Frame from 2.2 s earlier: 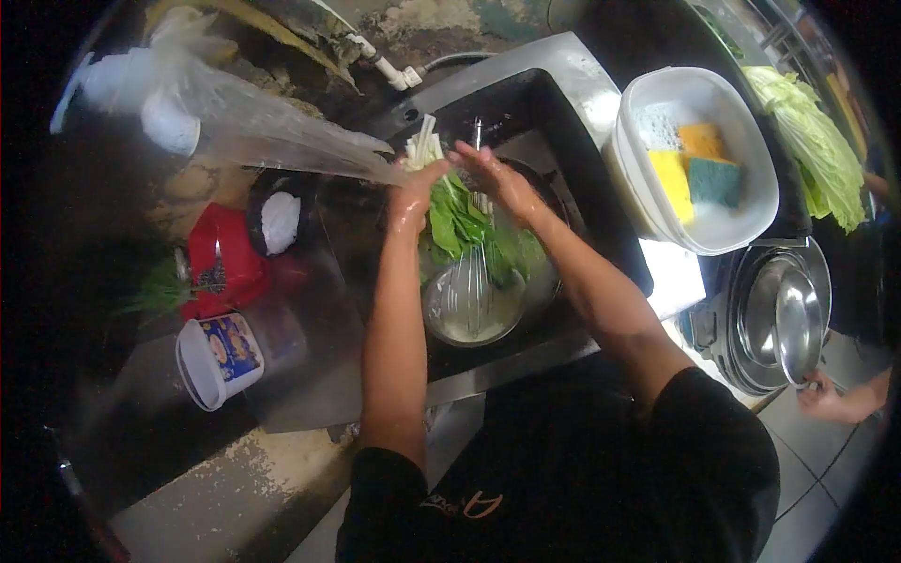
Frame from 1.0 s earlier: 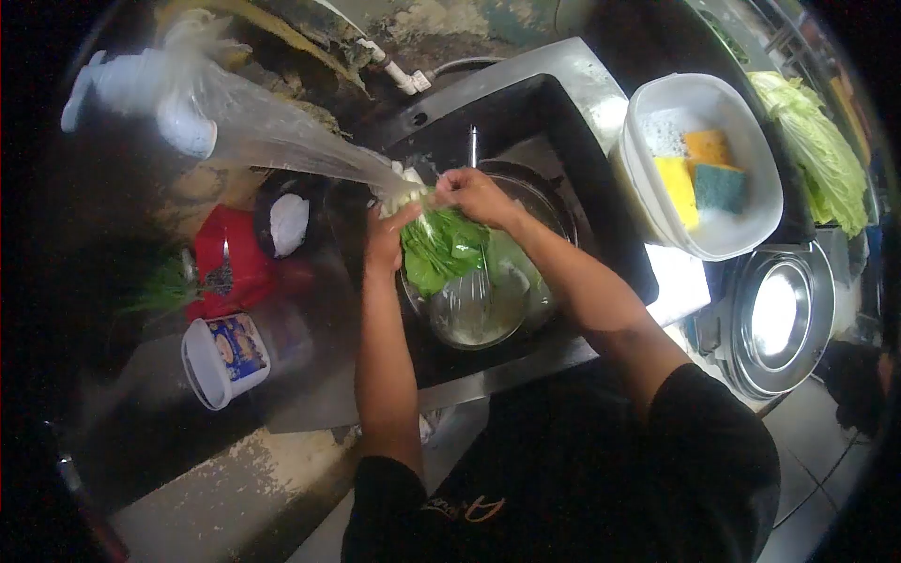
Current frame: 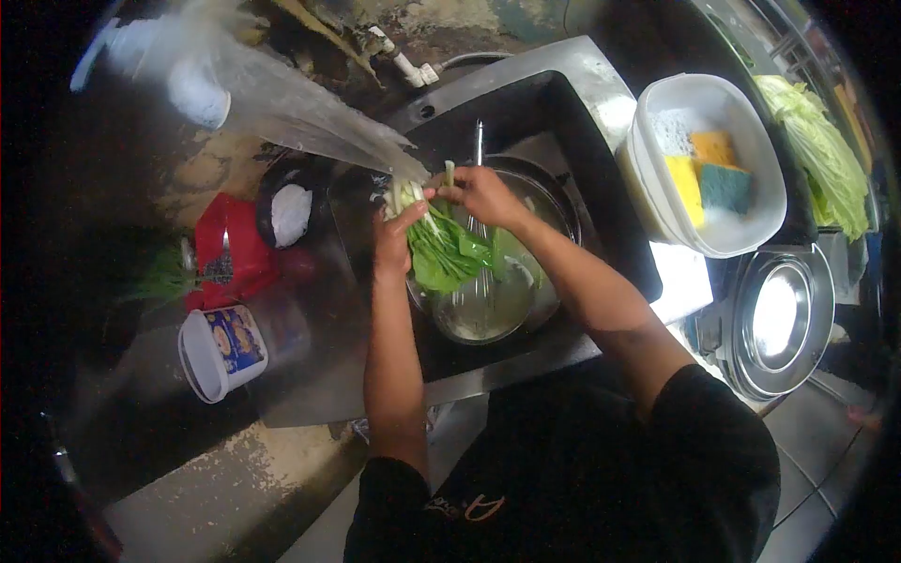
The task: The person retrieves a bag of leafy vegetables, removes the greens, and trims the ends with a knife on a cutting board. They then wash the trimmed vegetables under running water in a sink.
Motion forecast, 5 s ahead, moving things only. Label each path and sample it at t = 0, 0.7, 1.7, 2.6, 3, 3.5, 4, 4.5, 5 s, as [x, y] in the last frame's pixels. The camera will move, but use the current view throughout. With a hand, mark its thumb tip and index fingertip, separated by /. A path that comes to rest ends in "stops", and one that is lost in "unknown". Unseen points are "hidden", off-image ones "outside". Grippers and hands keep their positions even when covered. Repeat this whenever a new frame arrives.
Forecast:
bunch of leafy greens with white stems: [436, 239] [440, 245] [467, 209] [411, 269] [443, 233] [462, 218] [392, 278] [350, 320] [434, 242]
single green leaf with stem: [540, 251] [540, 251] [527, 224] [417, 207] hidden hidden hidden hidden hidden
single green leaf with stem: [503, 251] [503, 251] [503, 251] [503, 251] [503, 251] [503, 221] [447, 213] [422, 192] [454, 213]
left hand: [422, 206]/[419, 186] [432, 215]/[423, 201] [469, 174]/[451, 156] [394, 245]/[388, 229] [439, 200]/[428, 184] [466, 191]/[452, 175] [368, 259]/[355, 241] [330, 313]/[318, 292] [423, 221]/[413, 203]
right hand: [441, 194]/[437, 183] [440, 190]/[435, 178] [525, 223]/[530, 213] [416, 196]/[410, 187] [448, 206]/[446, 208] [497, 214]/[499, 215] [430, 184]/[429, 174] [429, 189]/[430, 188] [438, 198]/[434, 186]

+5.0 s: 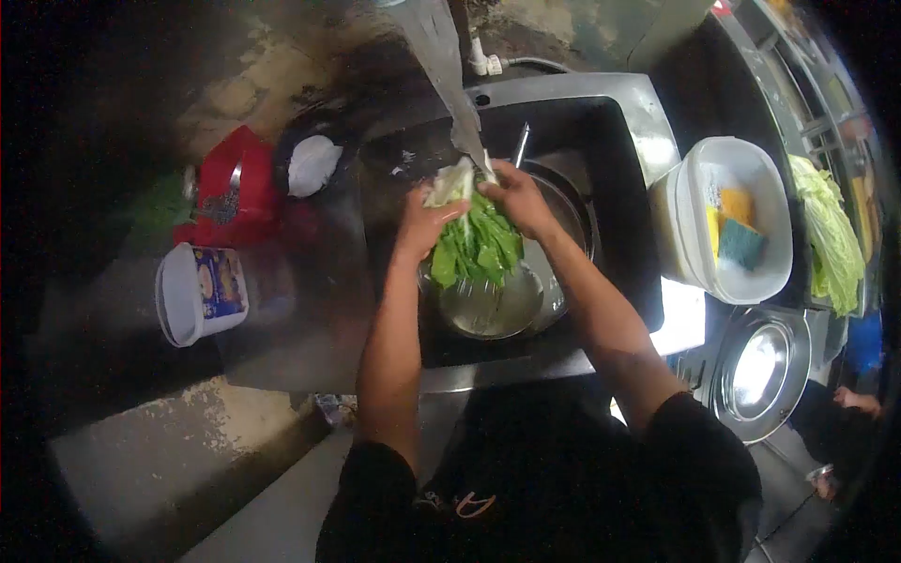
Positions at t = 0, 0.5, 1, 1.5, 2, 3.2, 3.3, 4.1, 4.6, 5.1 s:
bunch of leafy greens with white stems: [467, 228] [513, 205] [483, 217] [356, 289] [365, 291] [473, 216] [460, 217] [509, 201] [507, 199] [492, 209]
small green leaf with stem: hidden hidden hidden [437, 241] [467, 183] [489, 170] [480, 165] hidden hidden hidden
left hand: [466, 204]/[456, 184] [525, 174]/[514, 156] [488, 178]/[476, 157] [331, 259]/[325, 245] [347, 262]/[339, 246] [454, 169]/[457, 168] [438, 176]/[443, 174] [497, 163]/[503, 157] [487, 160]/[491, 154] [486, 169]/[481, 158]
right hand: [481, 186]/[478, 173] [536, 158]/[510, 169] [508, 163]/[487, 171] [435, 235]/[445, 233] [473, 178]/[466, 182] [495, 161]/[486, 158] [483, 158]/[475, 154] [534, 173]/[529, 151] [539, 169]/[533, 156] [506, 166]/[500, 154]

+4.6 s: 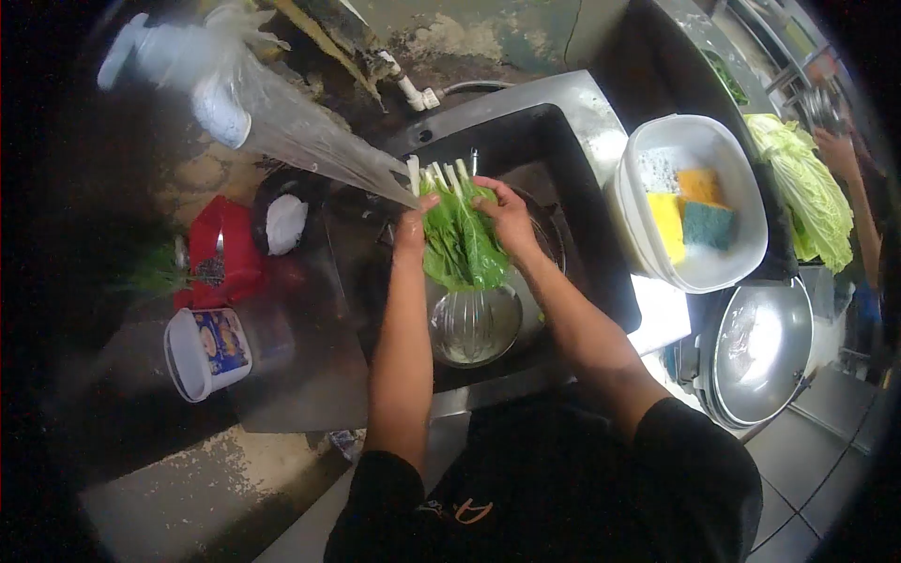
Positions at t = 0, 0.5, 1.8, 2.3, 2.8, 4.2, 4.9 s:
bunch of leafy greens with white stems: [458, 229] [444, 242] [427, 231] [476, 189] [439, 229] [579, 346] [800, 444]
white plastic tap handle: [121, 51] [121, 51] [121, 51] [140, 46] [170, 40] hidden hidden
left hand: [432, 196]/[437, 188] [430, 206]/[427, 195] [411, 220]/[404, 207] [427, 202]/[443, 202] unknown
right hand: [480, 195]/[474, 183] [448, 199]/[445, 188] [403, 210]/[408, 200] [470, 178]/[475, 167] [419, 230]/[421, 191] [550, 351]/[590, 279] unknown

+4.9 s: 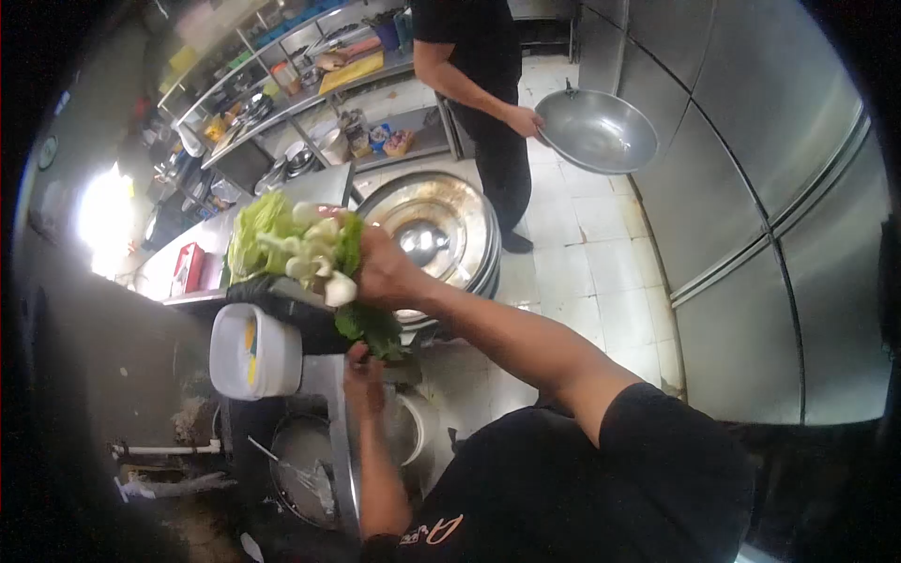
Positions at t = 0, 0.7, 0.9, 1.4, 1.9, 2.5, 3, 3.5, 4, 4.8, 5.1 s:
bunch of leafy greens with white stems: [342, 274] [456, 179] [507, 134] [507, 89] [475, 37] [480, 2] [482, 18] [476, 1] outside [386, 11] [366, 19]
left hand: [374, 360]/[362, 348] [447, 198]/[459, 186] [490, 148]/[503, 142] [492, 111]/[502, 101] [465, 58]/[472, 58] [477, 44]/[478, 44] [487, 11]/[479, 7] [486, 2]/[463, 1] outside [392, 10]/[385, 12] [372, 17]/[362, 22]
right hand: [320, 288]/[313, 223] [457, 152]/[452, 134] [502, 111]/[496, 94] [504, 66]/[495, 59] [467, 23]/[468, 22] outside [479, 15]/[479, 16] outside/[468, 1] outside [389, 8]/[383, 14] [366, 19]/[361, 23]

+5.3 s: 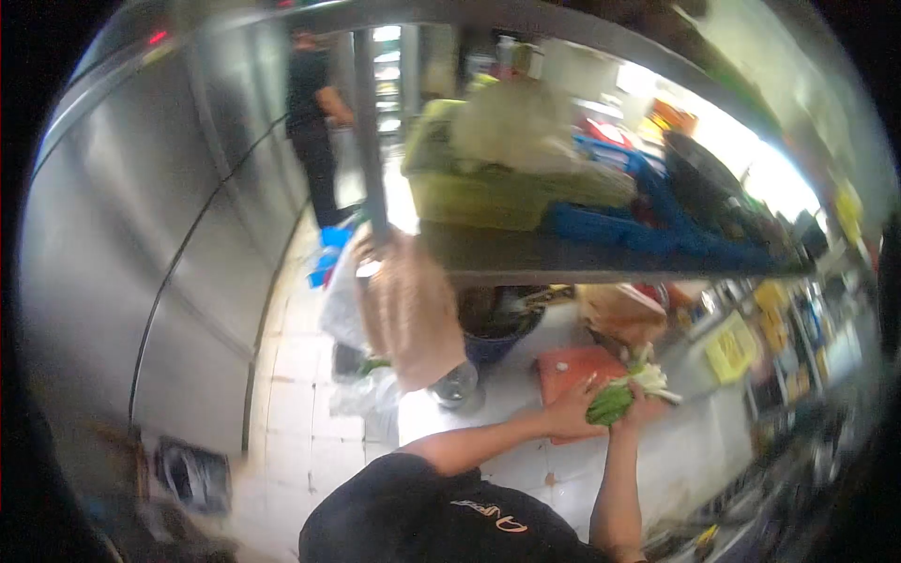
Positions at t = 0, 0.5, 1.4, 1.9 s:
bunch of leafy greens with white stems: [625, 394] [489, 435] [289, 270] [258, 186]
left hand: [602, 430]/[602, 377] [419, 441]/[444, 442] [236, 372]/[232, 356] [224, 340]/[220, 345]
right hand: [632, 384]/[637, 375] [474, 451]/[466, 397] [281, 262]/[297, 252] [254, 182]/[261, 179]

